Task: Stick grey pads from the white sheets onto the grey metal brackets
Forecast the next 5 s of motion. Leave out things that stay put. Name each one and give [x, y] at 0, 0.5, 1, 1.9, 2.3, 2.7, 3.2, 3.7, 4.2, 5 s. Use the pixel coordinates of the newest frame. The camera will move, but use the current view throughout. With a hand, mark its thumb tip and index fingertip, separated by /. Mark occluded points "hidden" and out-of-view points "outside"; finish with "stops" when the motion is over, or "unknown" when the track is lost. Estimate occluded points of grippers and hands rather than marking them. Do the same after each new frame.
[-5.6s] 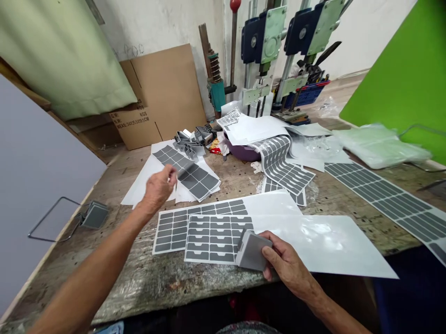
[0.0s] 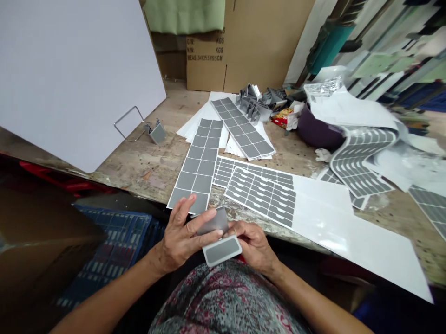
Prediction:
grey metal bracket: [219, 238] [201, 211] [170, 218] [181, 166] [206, 150] [212, 156] stops
left hand: [204, 233]/[219, 232] [196, 206]/[203, 206] [165, 210]/[167, 217] [182, 168]/[180, 160] [206, 153]/[206, 145] [213, 158]/[212, 151] stops
right hand: [226, 238]/[230, 246] [225, 208]/[216, 208] [226, 217]/[222, 224] [216, 212]/[212, 215] [220, 199]/[220, 198] [220, 200]/[220, 199] [220, 200]/[219, 198] [219, 202]/[218, 196] [219, 199]/[218, 199] [216, 199]/[211, 194]

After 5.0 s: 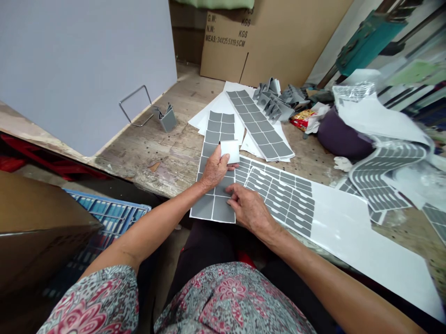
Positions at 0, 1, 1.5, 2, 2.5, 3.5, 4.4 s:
grey metal bracket: [230, 152] [267, 171] [316, 235] [316, 235] [310, 232] [306, 230] [302, 229]
square grey pad: [223, 210] hidden hidden hidden hidden hidden outside
left hand: [231, 154]/[230, 146] [277, 192]/[273, 166] [325, 265]/[324, 232] [328, 263]/[323, 233] [318, 257]/[314, 232] [315, 254]/[312, 226] [317, 245]/[307, 222]
right hand: [231, 200]/[226, 193] [349, 234]/[363, 245] [371, 231]/[367, 235] [362, 229]/[353, 230] [352, 226]/[345, 226] [343, 221]/[336, 222] [334, 218]/[330, 221]

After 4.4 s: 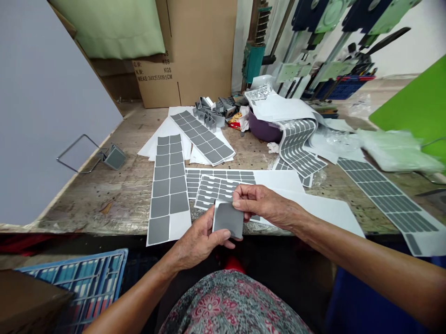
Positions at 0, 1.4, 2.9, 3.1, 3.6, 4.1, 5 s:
grey metal bracket: [227, 220] [218, 216] [221, 228] [214, 226] [188, 227] [198, 236] [216, 230]
square grey pad: [229, 221] [217, 217] [220, 231] [213, 228] [175, 232] hidden hidden
left hand: [234, 231]/[234, 212] [215, 211]/[220, 208] [212, 214]/[214, 232] [204, 209]/[207, 226] [193, 208]/[192, 225] [191, 204]/[196, 225] [203, 228]/[207, 216]
right hand: [230, 205]/[239, 206] [230, 194]/[232, 198] [227, 217]/[222, 221] [212, 232]/[213, 213] [225, 233]/[223, 217] [210, 258]/[210, 231] [224, 228]/[223, 234]

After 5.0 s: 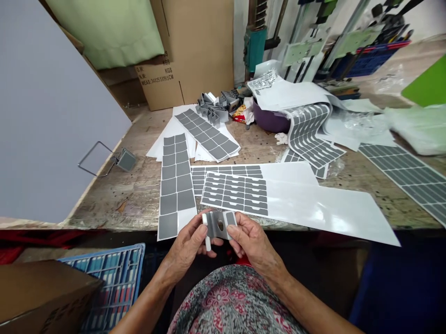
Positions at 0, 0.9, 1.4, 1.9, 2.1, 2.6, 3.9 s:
grey metal bracket: [219, 225] [163, 199] [110, 163] [115, 164] [120, 163] stops
left hand: [206, 224]/[212, 212] [153, 202]/[154, 203] [119, 160]/[113, 157] [126, 172]/[102, 159] [164, 175]/[165, 165] [261, 198]/[261, 185] [261, 198]/[264, 184]
right hand: [226, 223]/[227, 229] [215, 221]/[205, 224] unknown

